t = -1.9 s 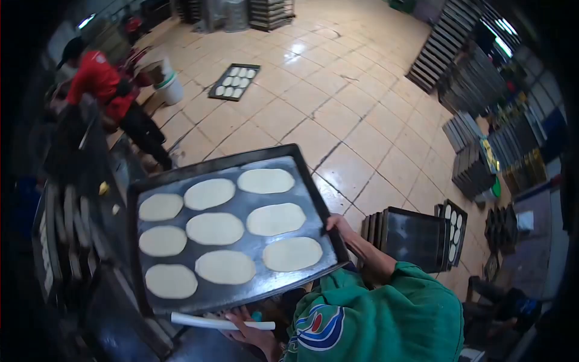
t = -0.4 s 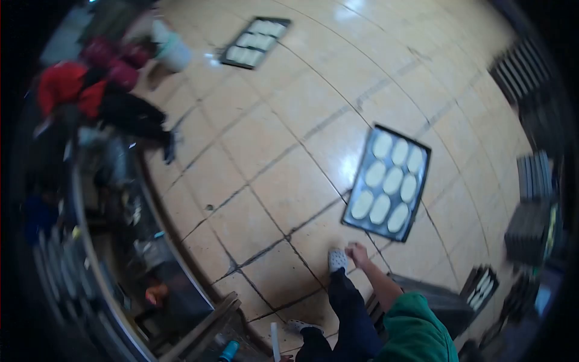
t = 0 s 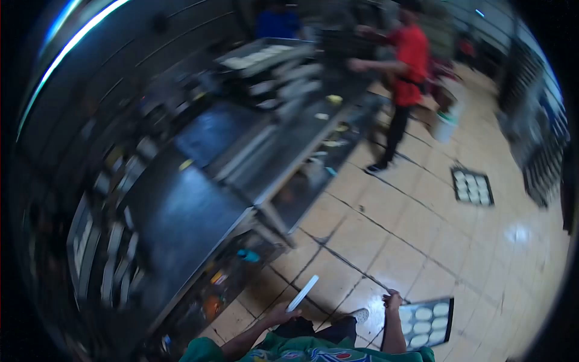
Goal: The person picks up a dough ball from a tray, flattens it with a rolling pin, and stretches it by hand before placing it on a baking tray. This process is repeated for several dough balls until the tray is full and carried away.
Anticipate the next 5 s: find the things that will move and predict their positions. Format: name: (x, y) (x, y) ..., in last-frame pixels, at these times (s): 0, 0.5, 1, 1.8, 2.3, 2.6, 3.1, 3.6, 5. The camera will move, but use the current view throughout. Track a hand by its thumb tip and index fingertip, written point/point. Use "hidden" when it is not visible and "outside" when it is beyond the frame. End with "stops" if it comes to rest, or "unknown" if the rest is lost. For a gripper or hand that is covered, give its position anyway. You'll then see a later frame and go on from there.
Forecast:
white rolling pin: (300, 296) (188, 293) (156, 276) (158, 269) (157, 275) (156, 276) (174, 247) (185, 226) (178, 219)
piece of dough: hidden hidden (89, 252) (89, 252) (89, 253) (82, 253) (164, 195) (177, 223) (182, 221)
left hand: (301, 311)/(297, 311) (200, 299)/(198, 300) (166, 276)/(166, 279) (161, 277)/(158, 277) (160, 284)/(158, 283) (160, 285)/(157, 283) (172, 259)/(169, 254) (173, 223)/(174, 230) (163, 218)/(160, 215)
right hand: (390, 291)/(388, 290) (204, 260)/(203, 250) (161, 225)/(164, 212) (80, 212)/(78, 213) (90, 255)/(87, 256) (84, 253)/(81, 252) (162, 201)/(162, 195) (178, 221)/(182, 196) (178, 198)/(184, 189)

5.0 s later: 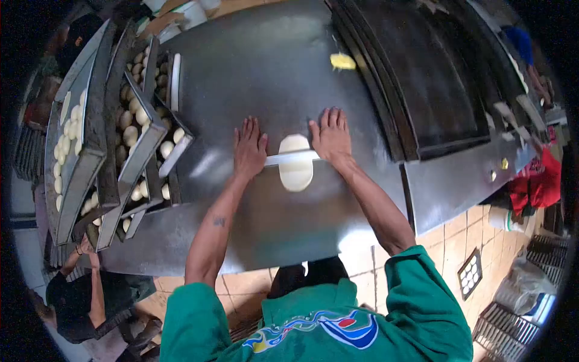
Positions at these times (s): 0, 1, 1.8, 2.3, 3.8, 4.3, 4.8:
white rolling pin: (291, 157) (293, 138) (248, 265) (422, 136) (185, 200) stops
dark baking tray: (423, 74) (423, 74) (423, 74) (434, 81) (438, 94) stops
piece of dough: (296, 163) (297, 166) (298, 172) (298, 172) (293, 171) (398, 233) (488, 175)
left hand: (260, 134)/(253, 119) (256, 101)/(250, 94) (261, 272)/(256, 271) (433, 172)/(419, 175) (287, 135)/(284, 130) (415, 210)/(405, 199) (491, 167)/(486, 159)
right hand: (316, 123)/(330, 110) (332, 99)/(352, 94) (426, 199)/(450, 180) (456, 164)/(465, 149) (298, 132)/(298, 130) (426, 207)/(421, 195) (493, 166)/(490, 163)

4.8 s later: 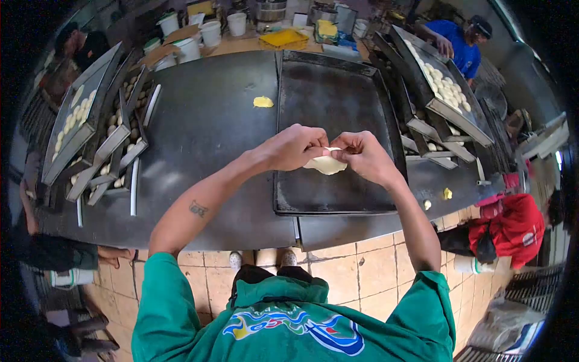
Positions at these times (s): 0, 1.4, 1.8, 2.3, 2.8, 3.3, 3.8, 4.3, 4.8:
white rolling pin: (134, 186) (131, 189) (134, 198) (151, 212) (205, 205) (196, 206) (201, 157) (190, 205) (207, 151)
piece of dough: (326, 163) hidden hidden hidden (305, 173) stops
piece of dough: (82, 125) (82, 125) (81, 128) (128, 83) (192, 176) (190, 179) (201, 172) (193, 178) (203, 179)
left hand: (325, 154)/(322, 148) (133, 217)/(131, 211) (133, 220)/(131, 213) (141, 220)/(138, 212) (192, 181)/(184, 183) (181, 207)/(181, 196) (188, 136)/(186, 127) (176, 217)/(176, 202) (191, 124)/(190, 119)
right hand: (333, 155)/(333, 154) (83, 107)/(87, 104) (79, 132)/(84, 122) (129, 98)/(134, 84) (195, 178)/(218, 145) (213, 212)/(219, 196) (220, 135)/(233, 126) (209, 206)/(218, 190) (238, 122)/(258, 121)

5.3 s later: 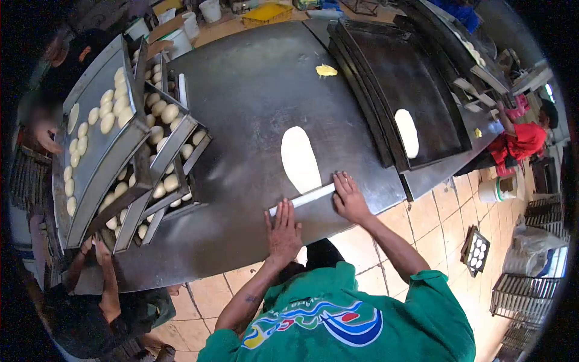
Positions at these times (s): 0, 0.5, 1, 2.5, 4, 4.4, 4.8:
white rolling pin: (305, 199) (219, 172) (209, 189) (209, 189) (202, 219) (200, 220) (285, 201)
piece of dough: (300, 163) (302, 158) (304, 158) (422, 72) (384, 83) stops
piece of dough: hidden hidden hidden hidden (104, 126) (99, 135) (311, 74)
left hand: (299, 223)/(289, 202) (253, 179)/(241, 168) (292, 136)/(289, 131) (420, 58)/(415, 58) (218, 241)/(213, 231) (220, 245)/(212, 234) (268, 218)/(266, 207)
right hand: (335, 193)/(336, 176) (319, 193)/(320, 180) (302, 136)/(296, 127) (427, 60)/(424, 60) (103, 133)/(101, 123) (97, 143)/(95, 129) (303, 83)/(300, 74)

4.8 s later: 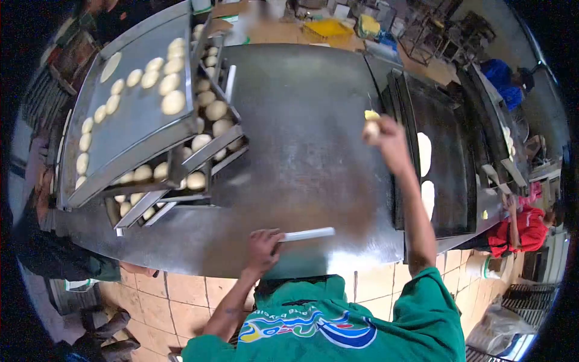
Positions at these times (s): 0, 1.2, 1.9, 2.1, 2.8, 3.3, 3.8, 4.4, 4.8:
white rolling pin: (301, 235) (308, 211) (317, 231) (315, 220) (310, 227) (254, 199) (220, 195) stops
piece of dough: (371, 131) (318, 207) (319, 203) (320, 204) (318, 200) (320, 207) (321, 203) (347, 226) (450, 179)
left hand: (279, 244)/(281, 234) (293, 215)/(287, 202) (301, 241)/(296, 223) (291, 230)/(287, 213) (299, 229)/(290, 209) (281, 228)/(272, 211) (315, 176)/(313, 170) (348, 207)/(344, 202) (460, 153)/(454, 154)
right hand: (361, 139)/(362, 128) (334, 206)/(336, 196) (338, 220)/(347, 203) (340, 217)/(346, 201) (334, 215)/(347, 201) (297, 271)/(300, 258) (325, 176)/(325, 164) (363, 206)/(358, 204) (462, 160)/(458, 157)

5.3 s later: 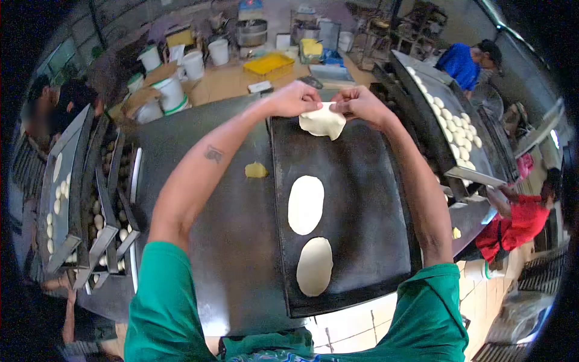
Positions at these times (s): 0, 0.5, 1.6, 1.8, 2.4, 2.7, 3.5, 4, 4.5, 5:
white rolling pin: (134, 268) (134, 268) (139, 279) (142, 279) (159, 299) (204, 301) (207, 291) (208, 250) (206, 301) (209, 245)
piece of dough: (322, 121) (302, 148) (298, 146) (298, 146) (298, 146) (298, 146) (298, 146) (298, 146) hidden hidden
piece of dough: hidden hidden (64, 208) (67, 204) (50, 214) (192, 266) (196, 276) (203, 265) (198, 278) (203, 273)
left hand: (322, 107)/(317, 108) (303, 122)/(302, 121) (142, 304)/(135, 300) (145, 305)/(138, 300) (151, 316)/(141, 306) (191, 307)/(188, 296) (188, 299)/(184, 287) (180, 229)/(177, 217) (189, 308)/(184, 295) (177, 215)/(173, 205)
right hand: (332, 107)/(332, 108) (311, 124)/(313, 122) (63, 209)/(64, 198) (69, 215)/(74, 197) (55, 225)/(56, 206) (192, 273)/(193, 261) (220, 298)/(226, 279) (214, 230)/(226, 215) (219, 298)/(228, 282) (228, 216)/(245, 209)

